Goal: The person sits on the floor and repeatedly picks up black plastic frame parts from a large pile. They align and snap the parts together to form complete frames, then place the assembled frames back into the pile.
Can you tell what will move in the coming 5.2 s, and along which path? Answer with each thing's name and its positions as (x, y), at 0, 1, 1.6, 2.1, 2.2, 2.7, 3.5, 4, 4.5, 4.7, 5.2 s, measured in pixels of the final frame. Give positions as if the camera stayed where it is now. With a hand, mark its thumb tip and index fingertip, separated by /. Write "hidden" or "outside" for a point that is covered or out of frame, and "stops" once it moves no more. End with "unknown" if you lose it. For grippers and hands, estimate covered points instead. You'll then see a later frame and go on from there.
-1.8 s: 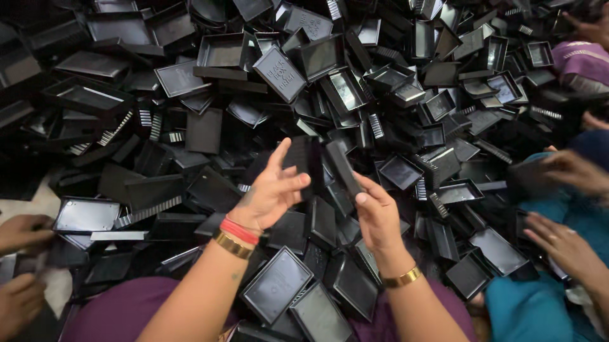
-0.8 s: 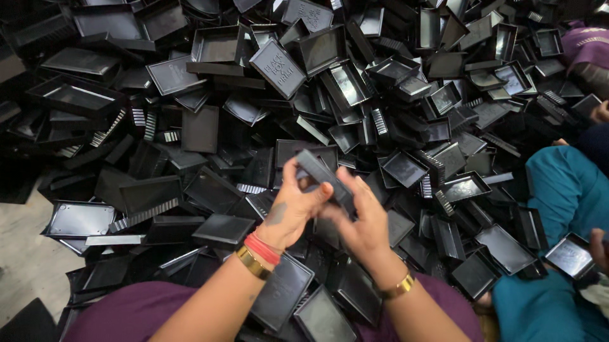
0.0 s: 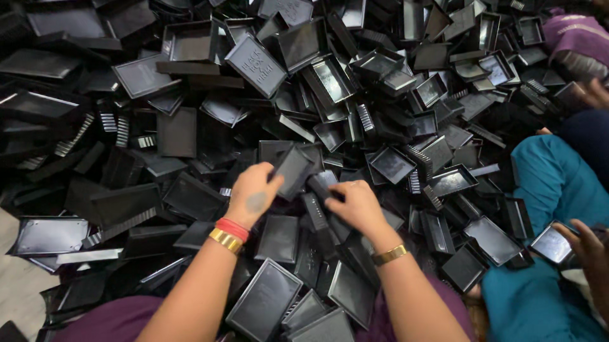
black plastic lid: (293, 171) (278, 147) (323, 185) (314, 198) (299, 240) (272, 316) stops
black plastic tray: hidden (389, 158) (341, 189) (314, 208) (300, 248) hidden hidden hidden hidden hidden hidden
shallow black plastic lid: hidden (300, 160) (300, 160) (300, 160) (300, 160) (300, 160) (300, 160) (295, 179) (290, 198) (289, 187) (296, 199)
black ribbed plastic tray: hidden hidden (384, 165) (384, 165) (384, 165) (377, 164) (333, 184) (332, 179) (322, 186) (317, 187) (315, 193)
left hand: (282, 178)/(271, 172) (271, 162)/(272, 135) (329, 209)/(325, 166) (302, 182)/(285, 186) (311, 213)/(294, 219) (278, 172)/(255, 142) (244, 174)/(251, 161) (282, 168)/(277, 166) (290, 188)/(269, 157) (309, 194)/(297, 169) (299, 191)/(296, 156)
right hand: (327, 203)/(332, 189) (381, 179)/(388, 170) (347, 194)/(348, 161) (329, 226)/(309, 209) (356, 218)/(327, 210) (364, 173)/(372, 173) (333, 197)/(350, 158) (327, 196)/(348, 156) (319, 198)/(312, 177) (318, 210)/(316, 182) (324, 205)/(324, 179)

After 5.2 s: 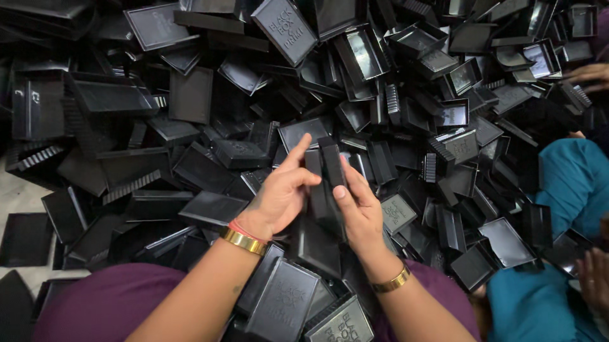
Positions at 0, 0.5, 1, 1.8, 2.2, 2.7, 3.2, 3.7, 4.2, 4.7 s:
black ribbed plastic tray: (334, 177) (326, 169) (316, 245) stops
black embossed plastic box: hidden hidden hidden (383, 153) (383, 166) (400, 154) stops
black ribbed plastic tray: hidden hidden hidden hidden hidden (257, 148) (309, 180) (312, 177) (315, 182) (315, 184)
black plastic lid: hidden hidden hidden hidden hidden (381, 152) (326, 181) (347, 162) (328, 179) (336, 174)
left hand: (316, 173)/(315, 134) (328, 163)/(310, 132) (218, 123)/(232, 110) (222, 125)/(234, 135) (265, 173)/(249, 137) (268, 152)/(256, 122) (313, 187)/(316, 144) (302, 167)/(306, 139) (317, 185)/(317, 144) (312, 186)/(312, 135)
right hand: (339, 189)/(341, 161) (323, 202)/(335, 171) (411, 162)/(439, 150) (369, 165)/(376, 162) (401, 160)/(404, 154) (364, 165)/(382, 143) (331, 205)/(334, 167) (371, 180)/(353, 154) (344, 195)/(339, 170) (356, 197)/(348, 172)

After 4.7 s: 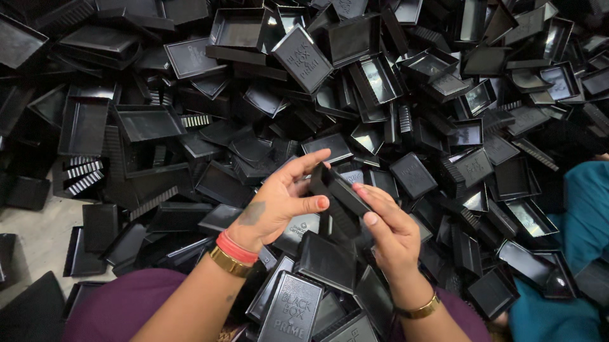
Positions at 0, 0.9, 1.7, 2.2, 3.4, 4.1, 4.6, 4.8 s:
black ribbed plastic tray: (329, 201) (385, 249) (385, 298) hidden hidden hidden hidden hidden
black plastic lid: (348, 193) (380, 255) hidden hidden hidden hidden hidden hidden
black ribbed plastic tray: hidden hidden hidden (328, 157) (353, 187) (254, 297) stops
black plastic lid: hidden hidden hidden hidden hidden hidden (286, 136) (303, 136)
left hand: (325, 205)/(326, 156) (350, 277)/(343, 250) (266, 195)/(260, 166) (267, 229)/(279, 186) (344, 200)/(334, 176) (280, 165)/(264, 150) (289, 143)/(270, 117) (305, 153)/(281, 108)
right hand: (368, 217)/(360, 191) (423, 175)/(399, 197) (362, 175)/(358, 165) (344, 164)/(330, 136) (363, 205)/(371, 179) (318, 185)/(300, 161) (370, 158)/(376, 142) (391, 169)/(400, 148)

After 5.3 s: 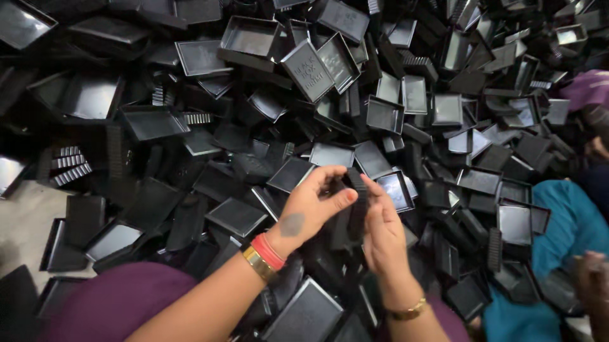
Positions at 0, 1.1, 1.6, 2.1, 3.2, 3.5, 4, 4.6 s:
black plastic lid: (341, 201) (332, 199) (346, 197) (348, 204) (264, 305) stops
black ribbed plastic tray: (357, 195) (332, 203) (346, 196) (352, 199) hidden hidden hidden hidden
black ribbed plastic tray: hidden hidden hidden hidden (393, 182) (382, 191) (359, 195) (355, 186)
black plastic lid: hidden hidden hidden hidden hidden hidden (289, 163) (310, 194)
left hand: (356, 197)/(348, 169) (317, 176)/(322, 168) (332, 195)/(328, 177) (333, 203)/(324, 159) (241, 148)/(230, 143) (242, 153)/(227, 146) (297, 175)/(276, 106) (308, 170)/(280, 130)
right hand: (372, 206)/(363, 180) (321, 240)/(344, 193) (359, 216)/(355, 195) (362, 221)/(357, 190) (379, 197)/(398, 182) (385, 183)/(389, 167) (362, 202)/(379, 175) (353, 203)/(369, 175)

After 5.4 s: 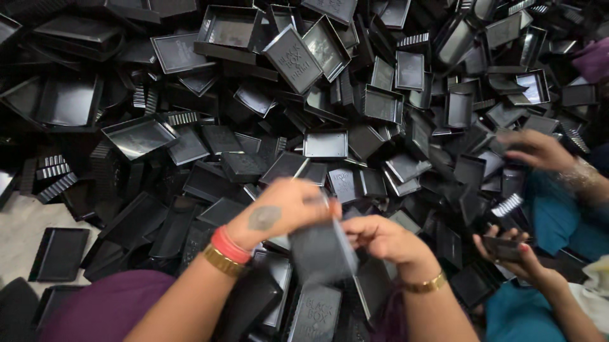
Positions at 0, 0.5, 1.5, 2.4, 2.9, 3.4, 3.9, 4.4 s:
black plastic lid: (320, 251) (284, 323) (284, 323) (284, 323) (284, 323) (284, 323) (284, 323) hidden
black plastic lid: hidden (379, 167) (279, 163) (288, 144) (293, 141) (328, 177) (316, 244) (268, 316)
black ribbed plastic tray: hidden hidden hidden hidden (358, 151) (336, 174) (318, 247) hidden
left hand: (337, 214)/(315, 213) (322, 193)/(312, 143) (272, 146)/(276, 146) (285, 123)/(283, 111) (292, 126)/(281, 109) (328, 168)/(303, 142) (347, 200)/(318, 202) (327, 153)/(296, 115)
right hand: (370, 241)/(336, 228) (366, 164)/(374, 162) (368, 192)/(372, 174) (333, 158)/(357, 140) (353, 160)/(371, 149) (343, 196)/(340, 172) (368, 206)/(344, 201) (342, 169)/(337, 168)

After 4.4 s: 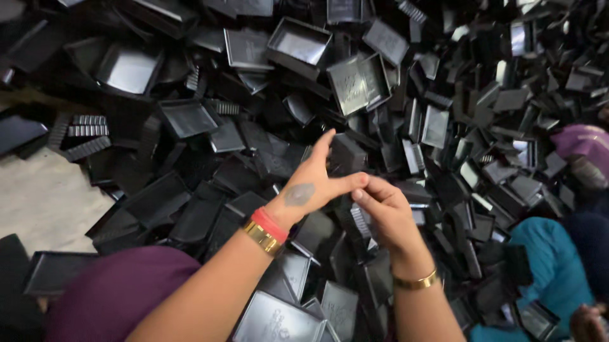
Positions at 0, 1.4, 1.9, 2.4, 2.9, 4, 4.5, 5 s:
black ribbed plastic tray: (344, 154) (354, 214) (360, 203) (361, 211) (398, 208) (406, 237) (355, 304) (355, 304)
black plastic lid: hidden (365, 213) (402, 199) (374, 207) (393, 217) (401, 243) hidden hidden
left hand: (362, 174)/(334, 132) (364, 222)/(367, 176) (359, 207)/(362, 155) (366, 219)/(367, 172) (365, 233)/(352, 200) (380, 262)/(391, 226) (352, 220)/(348, 179) (344, 195)/(363, 192)
right hand: (363, 191)/(355, 188) (377, 226)/(372, 199) (429, 219)/(408, 187) (379, 230)/(381, 200) (423, 227)/(418, 195) (457, 212)/(420, 221) (398, 193)/(407, 189) (374, 189)/(369, 192)

